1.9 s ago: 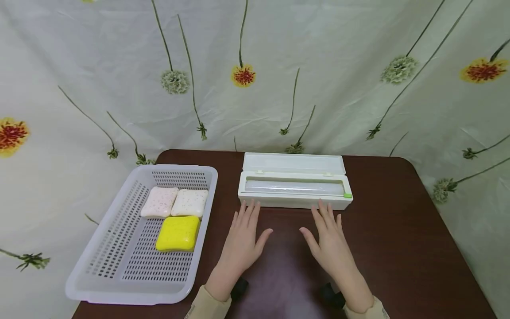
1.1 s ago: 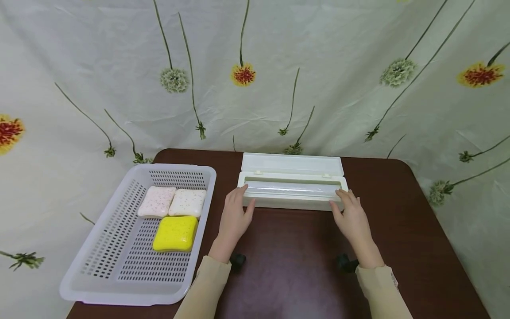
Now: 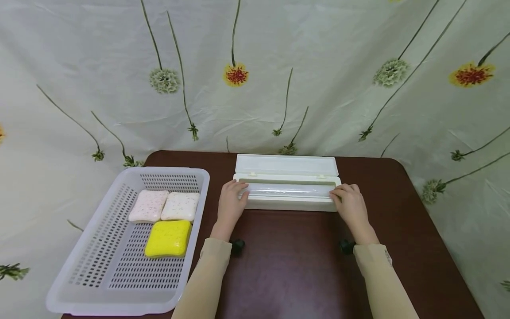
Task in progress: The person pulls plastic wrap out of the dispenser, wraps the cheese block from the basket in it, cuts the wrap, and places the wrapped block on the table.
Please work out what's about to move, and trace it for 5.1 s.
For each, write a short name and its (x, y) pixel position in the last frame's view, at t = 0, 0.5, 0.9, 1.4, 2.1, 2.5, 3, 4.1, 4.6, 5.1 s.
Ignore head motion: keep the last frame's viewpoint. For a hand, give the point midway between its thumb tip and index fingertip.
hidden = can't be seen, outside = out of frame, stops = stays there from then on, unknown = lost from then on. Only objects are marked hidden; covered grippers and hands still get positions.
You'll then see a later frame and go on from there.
clear plastic wrap: (288, 193) (289, 192) (289, 189) (289, 182) (291, 169) (293, 158) (297, 149) (299, 196) (300, 238) (296, 258)
left hand: (239, 188) (238, 186) (237, 182) (236, 172) (230, 148) (226, 127) (219, 111) (206, 189) (209, 265) (225, 304)
right hand: (321, 194) (322, 190) (324, 187) (326, 176) (339, 150) (352, 129) (369, 112) (399, 211) (384, 279) (355, 316)

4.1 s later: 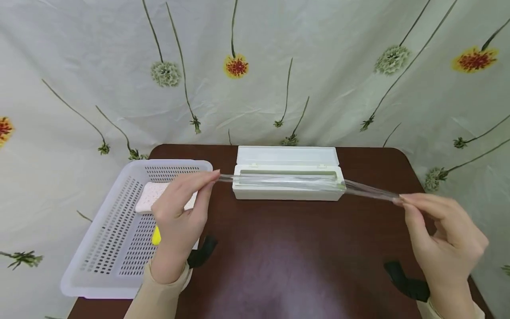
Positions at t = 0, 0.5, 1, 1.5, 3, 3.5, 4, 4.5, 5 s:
clear plastic wrap: (296, 183) (298, 224) (296, 245) (292, 245) stops
left hand: (206, 176) (210, 248) (227, 288) (232, 293) (230, 287) (221, 264) (177, 230) (144, 216) (150, 209)
right hand: (394, 196) (380, 263) (354, 301) (339, 301) (330, 291) stops

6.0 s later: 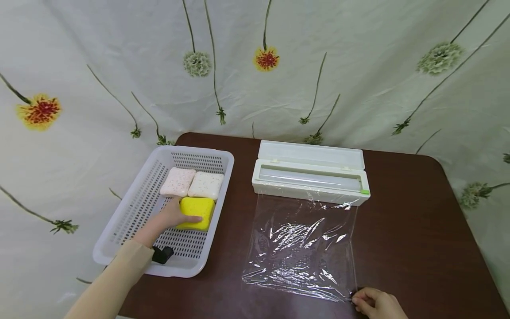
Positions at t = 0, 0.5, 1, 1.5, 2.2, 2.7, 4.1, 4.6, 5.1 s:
yellow cheese block: (194, 214) (195, 214) (186, 213) (177, 195) (257, 224) (291, 236) (300, 247) stops
left hand: (187, 205) (188, 206) (177, 205) (162, 189) (242, 217) (277, 229) (289, 241) (283, 234) (256, 255)

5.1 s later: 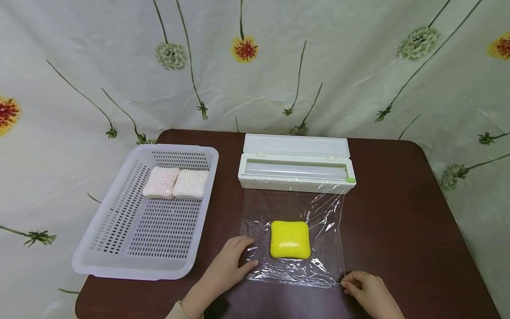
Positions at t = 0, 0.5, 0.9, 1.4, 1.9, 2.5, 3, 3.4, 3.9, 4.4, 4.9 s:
left hand: (246, 251) (237, 269) (234, 276) (232, 277) (230, 281) (230, 272) (233, 262) (236, 249) (238, 233) (242, 232) (244, 236)
right hand: (331, 285) (332, 286) (332, 286) (332, 286) (332, 286) (332, 289) (336, 278) (334, 256) (327, 243) (322, 243) (320, 247)

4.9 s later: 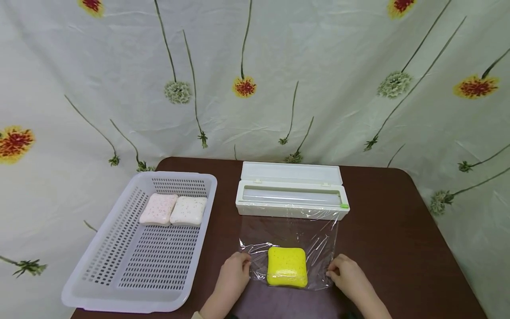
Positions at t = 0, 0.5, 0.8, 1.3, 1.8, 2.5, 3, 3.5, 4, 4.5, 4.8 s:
clear plastic wrap: (288, 254) (288, 255) (287, 254) (287, 255) (288, 254) (288, 254) (289, 253) (291, 242) (290, 234) (291, 230) (291, 228)
yellow cheese block: (287, 267) (287, 267) (287, 267) (287, 267) (287, 267) (287, 266) (288, 264) (291, 247) (291, 236) (290, 228) (291, 225)
left hand: (241, 262) (239, 273) (240, 274) (244, 270) (242, 282) (235, 277) (238, 269) (240, 247) (243, 232) (243, 220) (245, 216)
right hand: (319, 273) (317, 273) (316, 275) (314, 278) (313, 287) (318, 285) (322, 282) (326, 258) (318, 246) (318, 231) (318, 226)

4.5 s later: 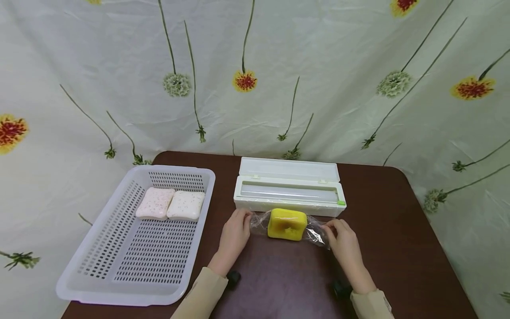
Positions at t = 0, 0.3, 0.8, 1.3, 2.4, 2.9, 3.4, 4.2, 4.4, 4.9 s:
left hand: (241, 215) (243, 212) (243, 209) (240, 201) (236, 194) (294, 190) (319, 197) (329, 201) (329, 201) (325, 202)
right hand: (314, 227) (315, 223) (316, 218) (318, 212) (323, 205) (323, 201) stops

